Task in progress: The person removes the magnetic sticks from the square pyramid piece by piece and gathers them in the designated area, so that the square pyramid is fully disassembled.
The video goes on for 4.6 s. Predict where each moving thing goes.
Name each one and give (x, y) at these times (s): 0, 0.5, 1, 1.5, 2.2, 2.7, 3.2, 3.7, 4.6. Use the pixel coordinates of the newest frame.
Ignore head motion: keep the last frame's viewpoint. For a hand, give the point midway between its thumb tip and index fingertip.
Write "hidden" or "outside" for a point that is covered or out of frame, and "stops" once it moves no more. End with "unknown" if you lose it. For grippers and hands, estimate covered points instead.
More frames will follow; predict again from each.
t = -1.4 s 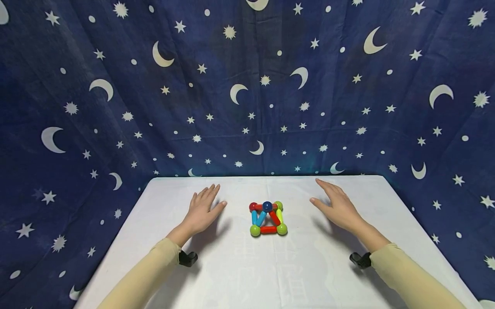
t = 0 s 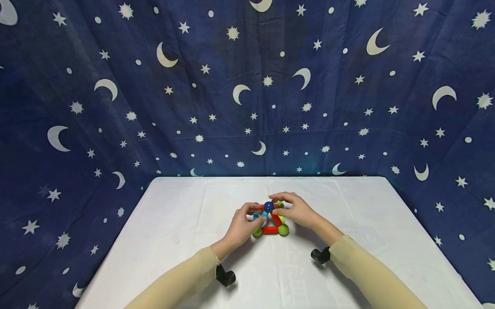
light blue magnetic stick: (263, 216) (263, 216) (259, 214) (259, 215) (252, 213) (257, 202) stops
left hand: (265, 213) (268, 215) (266, 214) (267, 215) (252, 209) (252, 221) (255, 211) (262, 215) (263, 216)

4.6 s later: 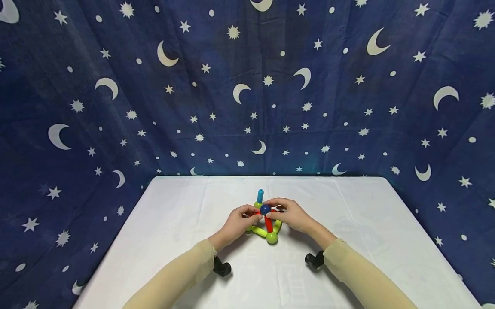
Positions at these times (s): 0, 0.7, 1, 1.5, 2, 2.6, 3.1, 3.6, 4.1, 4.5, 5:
magnetic stick-and-ball frame: (265, 223) (263, 222) (264, 221) (267, 218) (265, 219) (266, 220) (265, 218) (267, 219) (265, 220) (260, 216) (258, 215)
dark blue magnetic ball: (265, 209) (266, 209) (267, 208) (267, 208) (265, 207) (266, 207) (271, 207) (287, 215) (301, 225) (296, 222) (292, 218)
red magnetic stick: (268, 224) (271, 223) (272, 222) (275, 222) (272, 222) (272, 222) (274, 222) (282, 225) (289, 230) (284, 227) (280, 223)
left hand: (263, 216) (247, 218) (249, 222) (254, 207) (264, 214) (264, 214) (252, 211) (251, 217) (248, 215) (265, 224) (286, 223)
right hand: (266, 210) (267, 210) (267, 209) (270, 209) (267, 209) (267, 208) (272, 208) (287, 216) (303, 228) (296, 223) (294, 220)

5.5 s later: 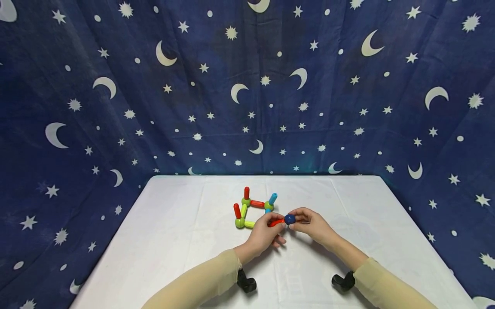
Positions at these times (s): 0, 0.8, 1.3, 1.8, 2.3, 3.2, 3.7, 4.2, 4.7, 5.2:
dark blue magnetic ball: (290, 220) (287, 219) (287, 219) (288, 217) (307, 197) (305, 191) stops
left hand: (287, 223) (285, 222) (284, 222) (284, 222) (283, 223) (276, 224) (274, 225) (264, 223) (262, 225) (265, 227)
right hand: (292, 221) (289, 221) (289, 222) (291, 218) (309, 198) (308, 192) (308, 192) (310, 191) (303, 200) (279, 225)

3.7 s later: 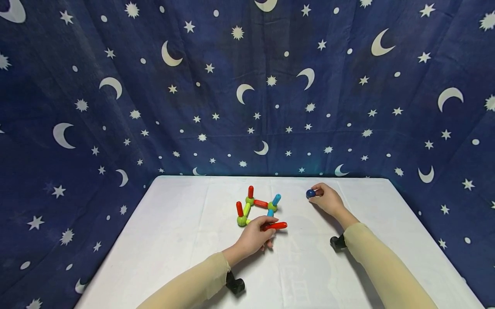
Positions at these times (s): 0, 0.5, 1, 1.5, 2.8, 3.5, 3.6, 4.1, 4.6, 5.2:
red magnetic stick: (279, 226) (279, 226) (279, 226) (279, 226) (282, 217) stops
left hand: (279, 227) (269, 226) (266, 227) (270, 230) (275, 223) stops
right hand: (314, 194) (316, 194) (309, 202) (284, 228) (285, 218) stops

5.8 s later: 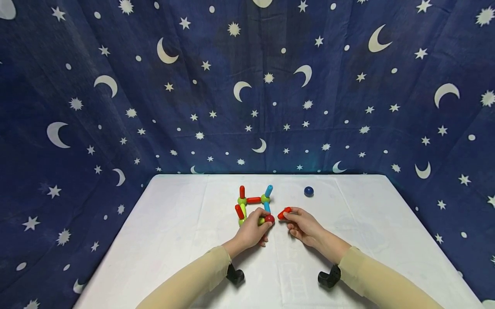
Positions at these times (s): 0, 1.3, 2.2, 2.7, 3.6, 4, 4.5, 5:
red magnetic stick: (285, 213) (309, 208) stops
light blue magnetic stick: (269, 191) (269, 191) (269, 191) (269, 191) (276, 208) (273, 212) (267, 213) (273, 213)
right hand: (288, 212) (312, 207) (314, 207) (306, 200) (277, 210) (272, 216) (268, 215) (276, 213)

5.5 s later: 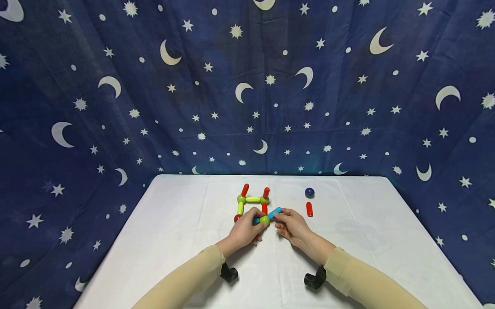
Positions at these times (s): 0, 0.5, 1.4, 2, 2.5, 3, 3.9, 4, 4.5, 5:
light blue magnetic stick: (275, 213) (275, 213) (276, 213) (299, 200) (319, 200) (320, 208) stops
right hand: (278, 214) (279, 213) (279, 214) (304, 199) (323, 198) (324, 206) (321, 208) (321, 208) (322, 208) (326, 203)

